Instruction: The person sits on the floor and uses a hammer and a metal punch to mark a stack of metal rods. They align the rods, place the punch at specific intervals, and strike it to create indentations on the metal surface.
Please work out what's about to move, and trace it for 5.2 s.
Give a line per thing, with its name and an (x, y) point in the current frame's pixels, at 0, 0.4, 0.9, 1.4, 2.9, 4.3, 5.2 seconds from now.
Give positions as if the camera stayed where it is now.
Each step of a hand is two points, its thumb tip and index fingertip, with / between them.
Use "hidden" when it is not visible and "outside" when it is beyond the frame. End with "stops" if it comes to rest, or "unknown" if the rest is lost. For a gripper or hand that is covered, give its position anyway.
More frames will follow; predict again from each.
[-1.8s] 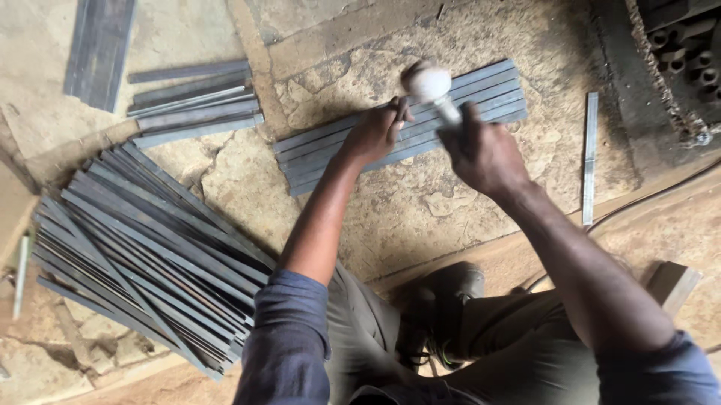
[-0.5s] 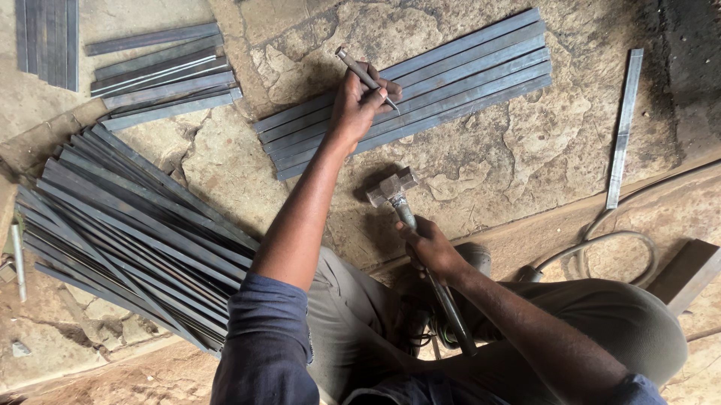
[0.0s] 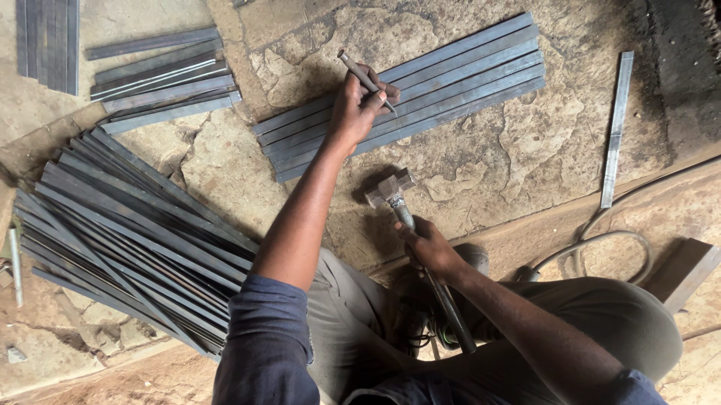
steel-handled hammer: (412, 236) (459, 189) (466, 107) (416, 233) (409, 239) (435, 292) (433, 281)
pointed metal punch: (367, 82) (391, 87) (399, 101) (340, 103) (286, 66) (483, 366) (481, 397)
single long flat steel strip: (397, 84) (397, 84) (397, 84) (397, 84) (394, 83) (535, 239) (541, 222)
left hand: (380, 93)/(377, 78) (399, 99)/(399, 96) (409, 107)/(404, 109) (357, 99)/(352, 96) (302, 89)/(292, 84) (490, 337)/(480, 331) (495, 331)/(492, 321)
right hand: (398, 223)/(402, 236) (450, 188)/(445, 184) (463, 128)/(474, 127) (400, 218)/(408, 236) (391, 227)/(399, 244) (394, 232)/(396, 241) (399, 230)/(398, 231)

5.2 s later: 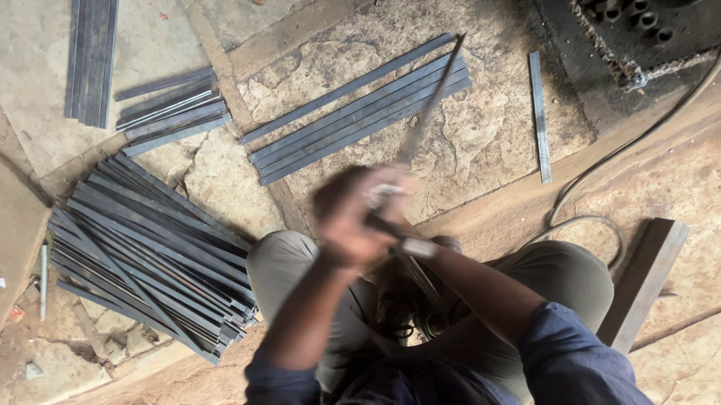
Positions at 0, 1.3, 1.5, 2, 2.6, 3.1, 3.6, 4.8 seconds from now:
steel-handled hammer: (408, 261) (380, 223) (379, 215) (379, 216) (377, 217) (379, 219) (379, 220) (401, 188)
pointed metal punch: (400, 236) (255, 126) (274, 101) (308, 115) (330, 124) (329, 125) (328, 126) (340, 112)
single long flat steel strip: (426, 118) (350, 105) stops
left hand: (399, 181)/(395, 174) (265, 132)/(261, 132) (276, 98)/(274, 92) (314, 109)/(307, 108) (340, 122)/(332, 117) (339, 122)/(328, 120) (338, 123)/(328, 121) (355, 116)/(348, 113)
right hand: (371, 216)/(372, 222) (363, 214)/(371, 229) (363, 206)/(369, 224) (367, 201)/(367, 225) (364, 202)/(366, 226) (366, 202)/(368, 227) (367, 205)/(370, 227) (395, 177)/(394, 196)

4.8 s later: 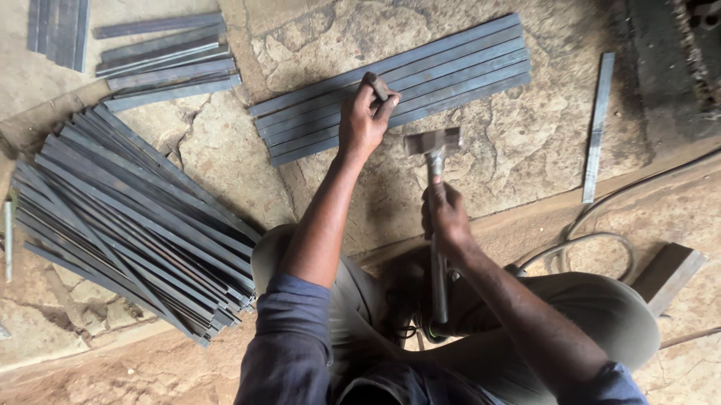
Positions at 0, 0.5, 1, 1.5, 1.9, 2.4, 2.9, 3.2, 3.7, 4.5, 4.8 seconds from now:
steel-handled hammer: (436, 197) (699, 129) (457, 179) (400, 216) (399, 217) (402, 226) (413, 212) (418, 206) (416, 192) stops
pointed metal punch: (379, 89) (390, 95) (348, 98) (345, 105) (347, 102) (352, 102) (426, 123) (389, 117) (383, 117) (390, 109) (365, 91)
left hand: (396, 97)/(388, 93) (403, 100)/(396, 98) (368, 93)/(362, 91) (357, 100)/(348, 99) (358, 96)/(349, 94) (368, 96)/(360, 95) (423, 129)/(414, 122) (381, 120)/(382, 117) (377, 130)/(371, 113) (392, 115)/(384, 113) (377, 95)/(375, 91)
right hand: (432, 184)/(424, 202) (624, 203)/(577, 168) (446, 164)/(441, 178) (388, 200)/(389, 219) (388, 205)/(389, 216) (389, 215)/(392, 218) (416, 215)/(418, 198) (404, 202)/(411, 180) (402, 211)/(407, 184) stops

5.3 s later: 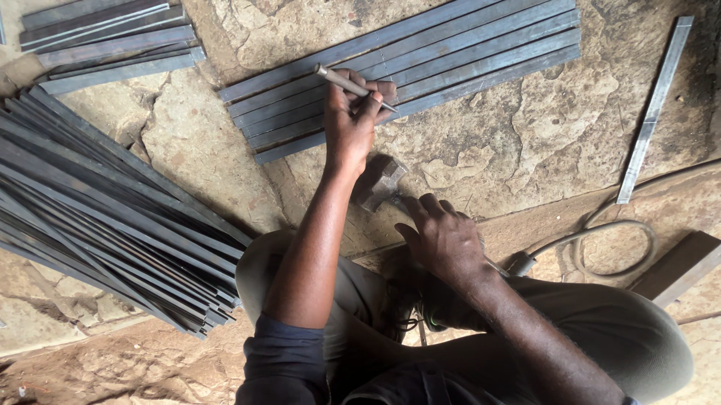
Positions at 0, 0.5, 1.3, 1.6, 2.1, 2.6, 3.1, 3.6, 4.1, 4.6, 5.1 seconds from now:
steel-handled hammer: (420, 218) (419, 218) (418, 216) (420, 215) (419, 212) (471, 213) outside (482, 217) (412, 237) (407, 232) (403, 233)
pointed metal punch: (355, 89) (355, 90) (357, 89) (361, 88) (380, 83) (394, 81) (405, 92) (326, 37) (354, 36) (365, 41) (369, 44)
set of long flat steel strips: (403, 69) (403, 69) (403, 69) (403, 69) (403, 69) (403, 69) (403, 69) (403, 69) (394, 45) (387, 39) (387, 41)
single long flat steel strip: (399, 52) (399, 52) (399, 52) (399, 52) (399, 52) (399, 52) (399, 52) (399, 52) (387, 25) (381, 19) (381, 21)
left hand: (377, 95)/(364, 80) (376, 95)/(363, 82) (378, 96)/(365, 82) (381, 94)/(370, 80) (396, 92)/(394, 83) (405, 90)/(407, 82) (411, 93)/(418, 87) (346, 41)/(347, 39) (387, 84)/(351, 35) (393, 96)/(363, 35) (395, 94)/(368, 36)
right hand: (400, 230)/(407, 196) (399, 228)/(409, 199) (399, 226)/(408, 196) (400, 222)/(407, 191) (405, 205)/(416, 179) (463, 194)/(454, 202) (592, 345)/(529, 248) (456, 199)/(452, 207) (385, 223)/(397, 232) (381, 220)/(392, 229) (378, 222)/(390, 228)

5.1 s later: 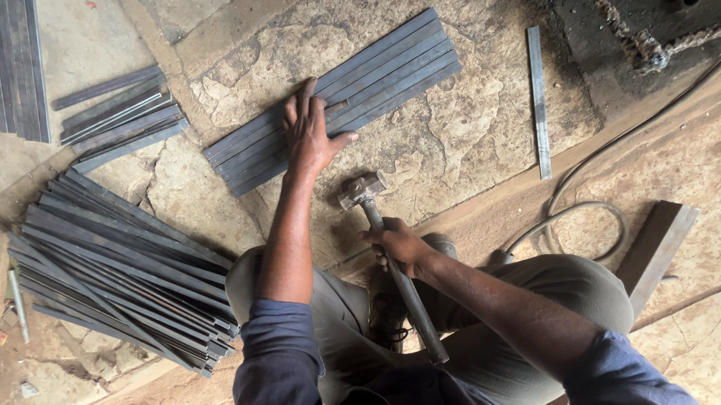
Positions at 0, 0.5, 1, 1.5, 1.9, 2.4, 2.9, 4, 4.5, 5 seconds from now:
steel-handled hammer: (383, 240) (383, 237) (394, 235) (474, 170) (483, 170) (481, 169) (464, 186) (405, 234) (397, 230) (398, 230)
pointed metal punch: (327, 109) (325, 108) (328, 110) (335, 111) (334, 125) (320, 154) (285, 145) (274, 100) (290, 104) (290, 104)
set of long flat steel strips: (335, 102) (336, 100) (339, 105) (348, 105) (340, 120) (324, 146) (288, 137) (280, 128) stops
single long flat steel strip: (328, 91) (329, 89) (333, 94) (341, 94) (335, 109) (319, 134) (282, 127) (273, 117) stops
left hand: (355, 139)/(324, 104) (355, 137)/(323, 102) (358, 141)/(325, 107) (364, 144)/(331, 107) (358, 158)/(327, 120) (338, 181)/(311, 147) (303, 175)/(274, 138) (278, 96)/(272, 91) (302, 100)/(284, 96) (302, 100)/(286, 98)
right hand: (360, 234)/(372, 238) (361, 234)/(371, 238) (372, 218)/(376, 222) (478, 125)/(477, 134) (490, 117)/(491, 133) (488, 115)/(488, 135) (465, 135)/(460, 149) (387, 209)/(395, 214) (379, 211)/(388, 216) (379, 212)/(388, 217)

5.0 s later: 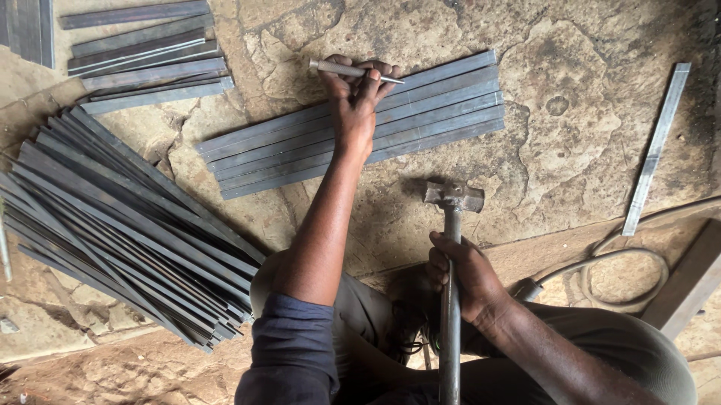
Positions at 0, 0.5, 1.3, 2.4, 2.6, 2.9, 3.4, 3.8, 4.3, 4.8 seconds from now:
steel-handled hammer: (452, 263) (451, 264) (451, 266) (474, 217) (517, 181) outside (473, 209) (422, 220) stops
pointed metal punch: (356, 72) (357, 72) (361, 70) (403, 48) (406, 51) (421, 54) (372, 38) (367, 45) stops
left hand: (372, 71)/(352, 62) (375, 73)/(355, 61) (377, 73)/(357, 56) (409, 60)/(411, 46) (414, 50)/(420, 35) (424, 53)/(427, 30) (390, 42)/(375, 25) (385, 52)/(370, 36) stops
right hand: (435, 236)/(443, 243) (434, 239)/(442, 245) (435, 239)/(442, 245) (464, 195)/(457, 206) (513, 187)/(512, 179) (549, 87)/(550, 77) (446, 203)/(453, 203) (402, 224)/(418, 221) stops

